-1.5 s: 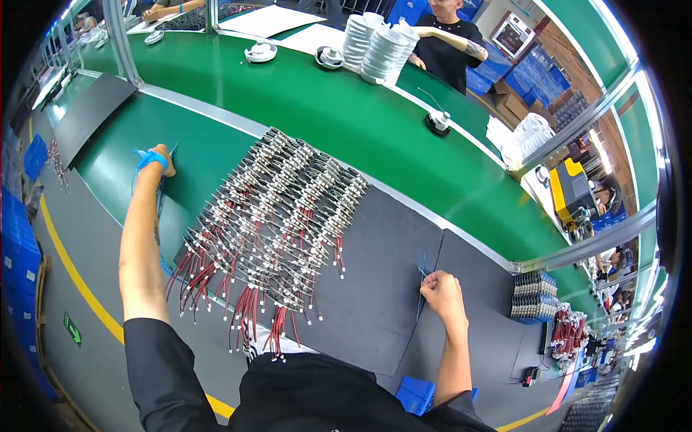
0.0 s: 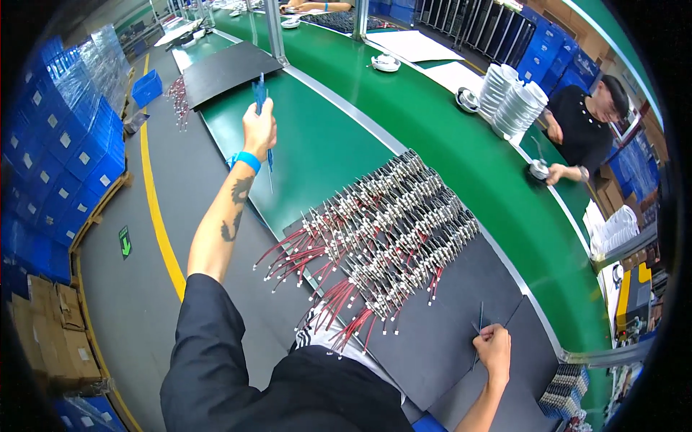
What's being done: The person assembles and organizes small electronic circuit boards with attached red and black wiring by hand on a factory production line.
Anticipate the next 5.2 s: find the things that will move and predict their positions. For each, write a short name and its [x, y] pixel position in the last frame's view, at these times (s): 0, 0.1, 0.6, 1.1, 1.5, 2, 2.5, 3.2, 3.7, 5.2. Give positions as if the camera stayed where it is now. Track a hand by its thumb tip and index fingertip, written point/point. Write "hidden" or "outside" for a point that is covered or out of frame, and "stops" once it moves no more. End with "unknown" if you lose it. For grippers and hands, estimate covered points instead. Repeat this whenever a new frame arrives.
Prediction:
bundle of thin blue circuit board edge strips: [263, 122] [247, 122] [441, 251] [440, 321] [450, 304] [433, 283] [473, 337] [472, 347] [475, 351] outside
left hand: [270, 102]/[272, 106] [253, 93]/[259, 99] [458, 264]/[457, 256] [454, 329]/[458, 325] [454, 315]/[444, 294] [446, 301]/[434, 247] [306, 235]/[292, 227] [311, 226]/[302, 218] [307, 230]/[301, 218] outside
right hand: [481, 340]/[485, 333] [479, 340]/[483, 333] [488, 323]/[480, 323] [437, 344]/[423, 322] [421, 341]/[401, 336] [415, 319]/[396, 314] [490, 329]/[462, 349] [487, 340]/[459, 358] [494, 342]/[466, 356] outside

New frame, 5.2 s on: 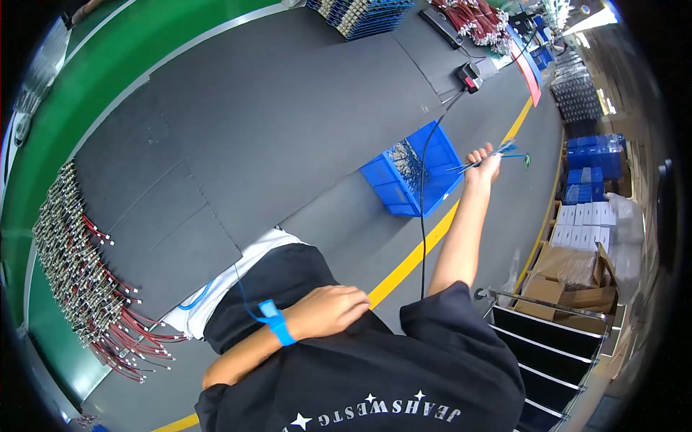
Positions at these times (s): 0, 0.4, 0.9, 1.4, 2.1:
left hand: [365, 309]/[364, 304] [242, 271]/[237, 269] [228, 240]/[232, 237] [217, 277]/[216, 272] [266, 230]/[256, 228]
right hand: [499, 148]/[485, 142] [453, 176]/[439, 175] [395, 85]/[395, 65] [370, 90]/[369, 67] [355, 86]/[357, 64]

